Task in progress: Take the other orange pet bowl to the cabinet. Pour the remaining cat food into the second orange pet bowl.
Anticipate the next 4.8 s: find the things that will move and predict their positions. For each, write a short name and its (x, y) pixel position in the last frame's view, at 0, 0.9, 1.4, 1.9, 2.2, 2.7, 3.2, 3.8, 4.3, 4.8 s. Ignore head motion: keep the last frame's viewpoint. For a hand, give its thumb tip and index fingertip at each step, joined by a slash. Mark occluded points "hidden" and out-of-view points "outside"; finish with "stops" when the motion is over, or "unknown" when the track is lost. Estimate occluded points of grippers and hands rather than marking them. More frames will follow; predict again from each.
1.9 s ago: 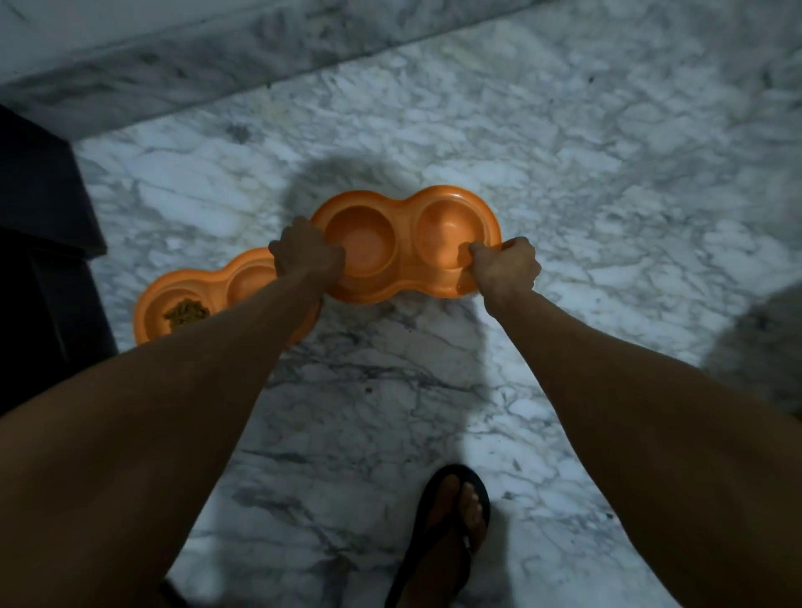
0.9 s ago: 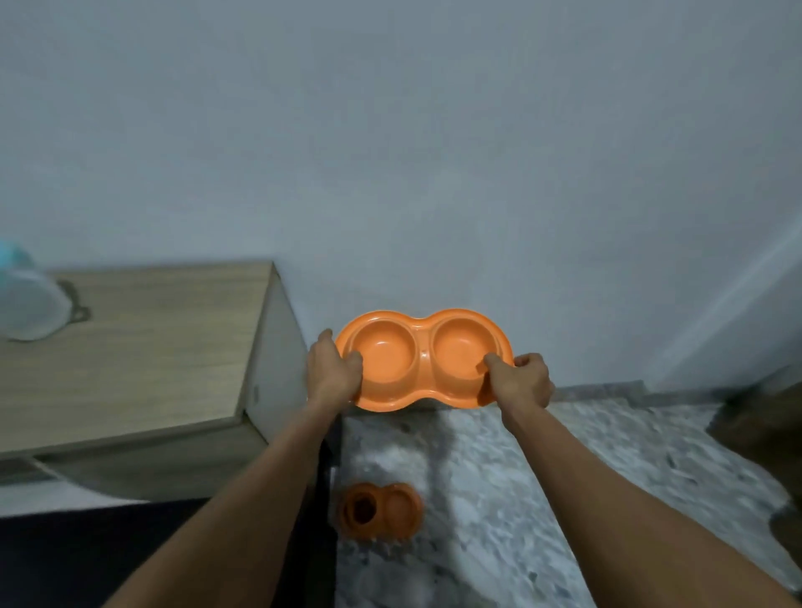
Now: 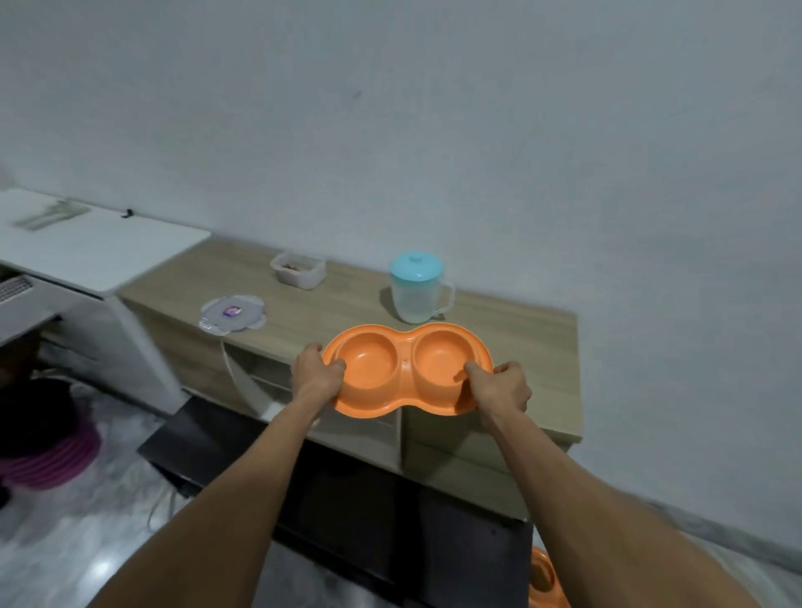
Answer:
orange double pet bowl: (407, 370) (334, 324) stops
clear plastic food box: (298, 270) (298, 270) (298, 270) (298, 270) (298, 270) (298, 270) (300, 266) (311, 257) (301, 270) (294, 271)
left hand: (342, 360)/(319, 347) (287, 301)/(282, 297) (289, 303)/(286, 299) (294, 302)/(289, 301) (294, 299)/(288, 304) (284, 326)/(292, 305) stops
right hand: (469, 360)/(492, 371) (367, 314)/(383, 328) (357, 319)/(375, 334) (364, 320)/(378, 336) (366, 316)/(383, 336) (322, 271)/(323, 280) (314, 268)/(324, 278) (336, 269)/(336, 267) (318, 285)/(323, 289) (304, 295)/(310, 291)

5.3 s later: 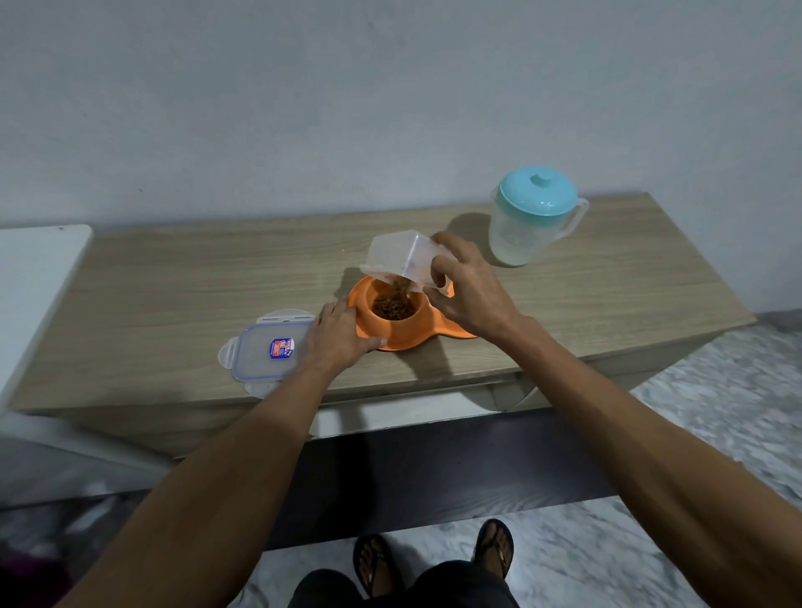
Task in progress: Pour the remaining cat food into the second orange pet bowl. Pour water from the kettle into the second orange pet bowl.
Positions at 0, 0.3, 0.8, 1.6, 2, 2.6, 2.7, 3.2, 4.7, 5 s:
clear plastic food box: (403, 259) (401, 265) (396, 244) (318, 240) stops
clear pitcher with blue lid: (531, 213) (531, 213) (531, 213) (531, 213) (531, 213) (531, 213) (531, 213) (531, 213) (533, 229) (532, 230)
left hand: (386, 339)/(362, 308) (387, 341)/(362, 308) (387, 339)/(362, 308) (382, 339)/(353, 300) (386, 341)/(354, 298) (442, 317)/(401, 265) (464, 314)/(422, 266) (479, 314)/(426, 274) stops
right hand: (430, 294)/(443, 289) (428, 299)/(439, 294) (422, 276)/(435, 272) (354, 234)/(360, 237) (354, 236)/(361, 241) (476, 227)/(474, 239) (507, 228)/(500, 245) (592, 200)/(590, 204) (558, 186)/(579, 199) (553, 187)/(577, 197)

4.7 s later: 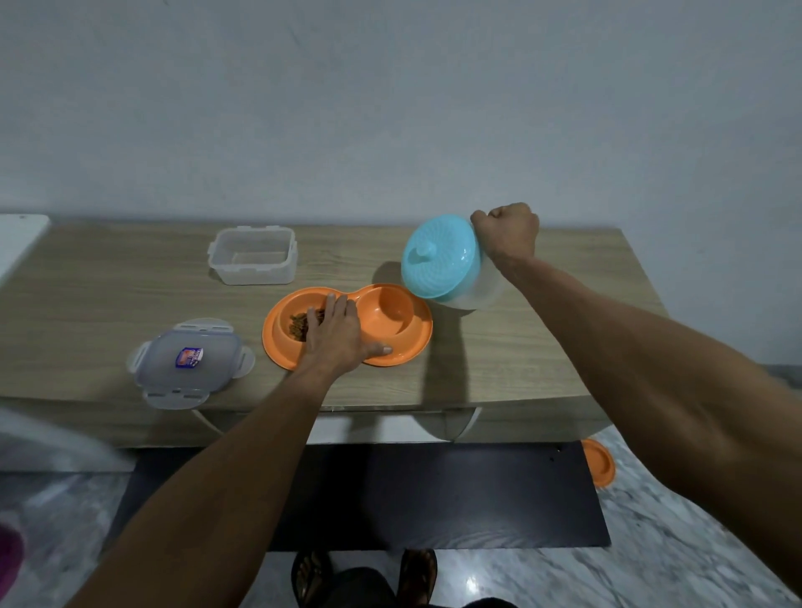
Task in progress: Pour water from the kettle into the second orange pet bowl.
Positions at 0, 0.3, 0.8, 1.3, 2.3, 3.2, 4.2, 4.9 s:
clear pitcher with blue lid: (454, 262) (450, 263) (452, 266) (451, 264) (453, 262) (450, 260) (446, 235) (448, 240)
right hand: (482, 220)/(497, 236) (475, 220)/(491, 234) (474, 222)/(490, 236) (472, 220)/(488, 232) (474, 216)/(490, 229) (471, 215)/(488, 226) (481, 219)/(487, 227) (511, 219)/(498, 234)

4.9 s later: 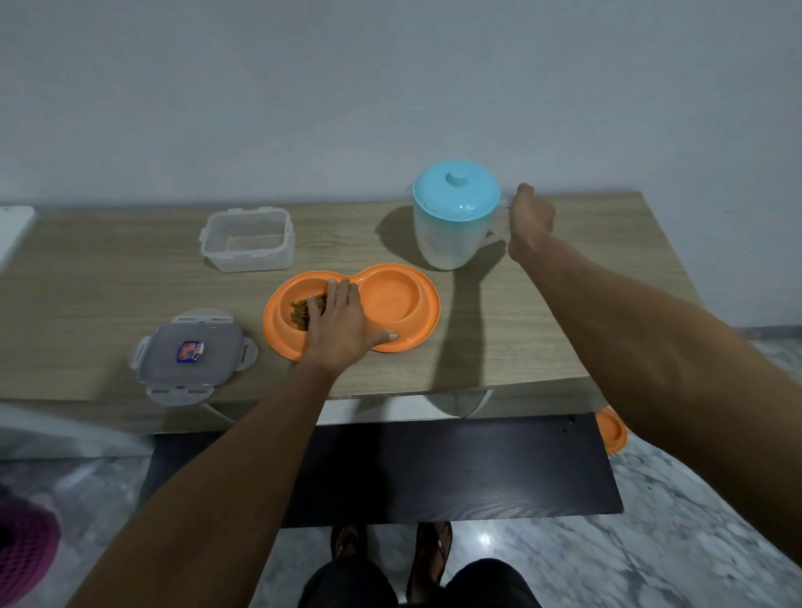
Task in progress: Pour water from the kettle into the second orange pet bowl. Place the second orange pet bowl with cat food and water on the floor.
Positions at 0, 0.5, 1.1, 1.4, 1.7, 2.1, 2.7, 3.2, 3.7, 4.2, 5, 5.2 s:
orange double pet bowl: (353, 311) (353, 311) (364, 314) (386, 324) (458, 336) (616, 378) outside (797, 397) (682, 407) (623, 420) (603, 426) (601, 425)
left hand: (398, 332)/(353, 282) (310, 288)/(262, 269) (297, 309)/(282, 320) (314, 316)/(299, 324) (387, 326)/(372, 324) (585, 380)/(551, 370) outside outside (755, 402)/(742, 407) (666, 423)/(649, 419) (651, 429)/(633, 424) (649, 429)/(630, 423)
right hand: (522, 188)/(508, 205) (440, 257)/(450, 275) (410, 308)/(435, 310) (435, 324)/(459, 326) (522, 352)/(542, 358) (765, 453)/(776, 456) outside outside outside (726, 434)/(734, 430) (708, 443)/(713, 437) (708, 442)/(714, 438)

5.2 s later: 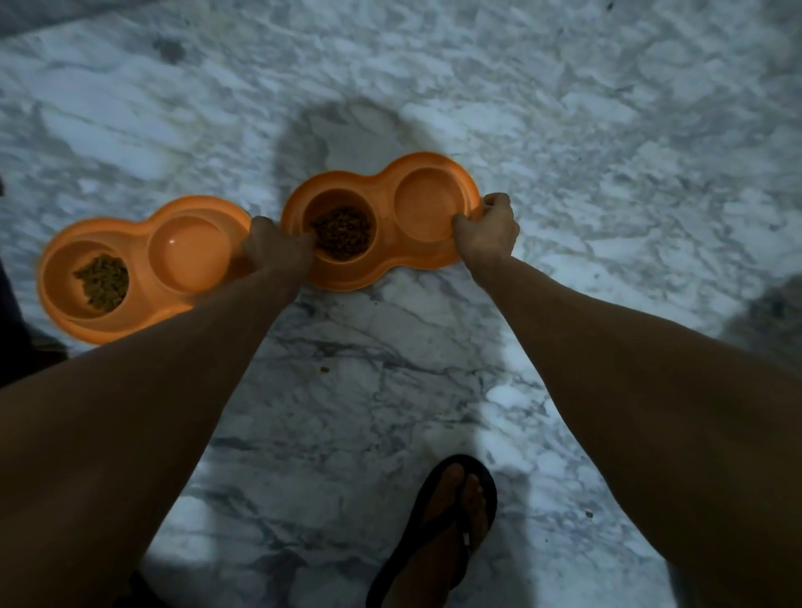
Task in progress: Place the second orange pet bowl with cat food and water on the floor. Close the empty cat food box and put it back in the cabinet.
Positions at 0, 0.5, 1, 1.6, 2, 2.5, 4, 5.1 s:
left hand: (311, 228)/(273, 224) (187, 99)/(178, 171) unknown
right hand: (461, 220)/(482, 203) (443, 79)/(488, 61) unknown

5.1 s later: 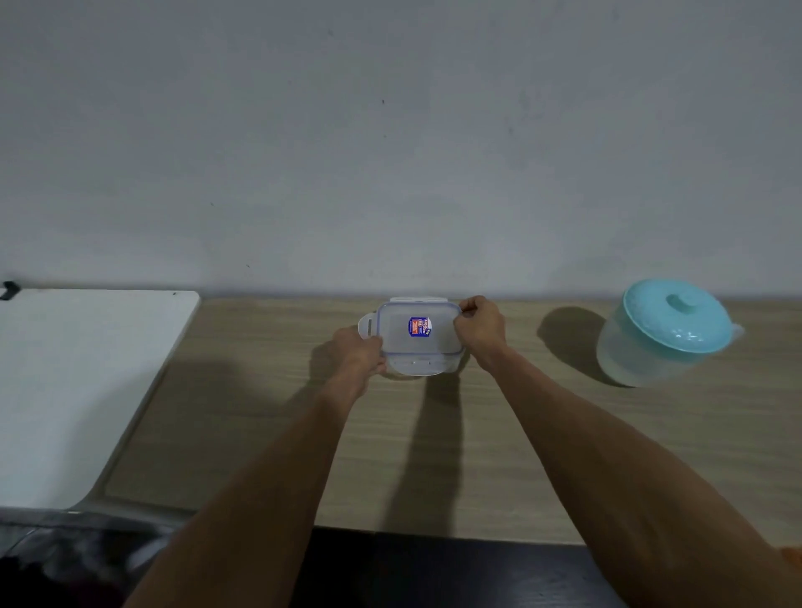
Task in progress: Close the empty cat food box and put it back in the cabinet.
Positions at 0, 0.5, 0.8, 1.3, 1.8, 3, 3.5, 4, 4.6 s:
clear plastic food box: (420, 343) (420, 343) (420, 343) (414, 347) (413, 349) (419, 346) (419, 347) (431, 383) (413, 584)
clear clip-on lid with label: (419, 330) (418, 332) (418, 331) (413, 332) (412, 334) (420, 333) (421, 335) (433, 371) (413, 582)
left hand: (377, 341)/(376, 335) (378, 346)/(379, 341) (381, 345)/(378, 342) (380, 345)/(376, 341) (382, 344)/(368, 339) (380, 345)/(373, 339) (376, 347)/(385, 353) (384, 384)/(392, 386) (335, 589)/(349, 588)
right hand: (465, 319)/(457, 309) (462, 320)/(456, 311) (433, 320)/(450, 292) (415, 377)/(409, 302) (418, 374)/(408, 301) (441, 335)/(452, 340) (439, 335)/(449, 340) (450, 374)/(466, 374) (441, 581)/(464, 563)

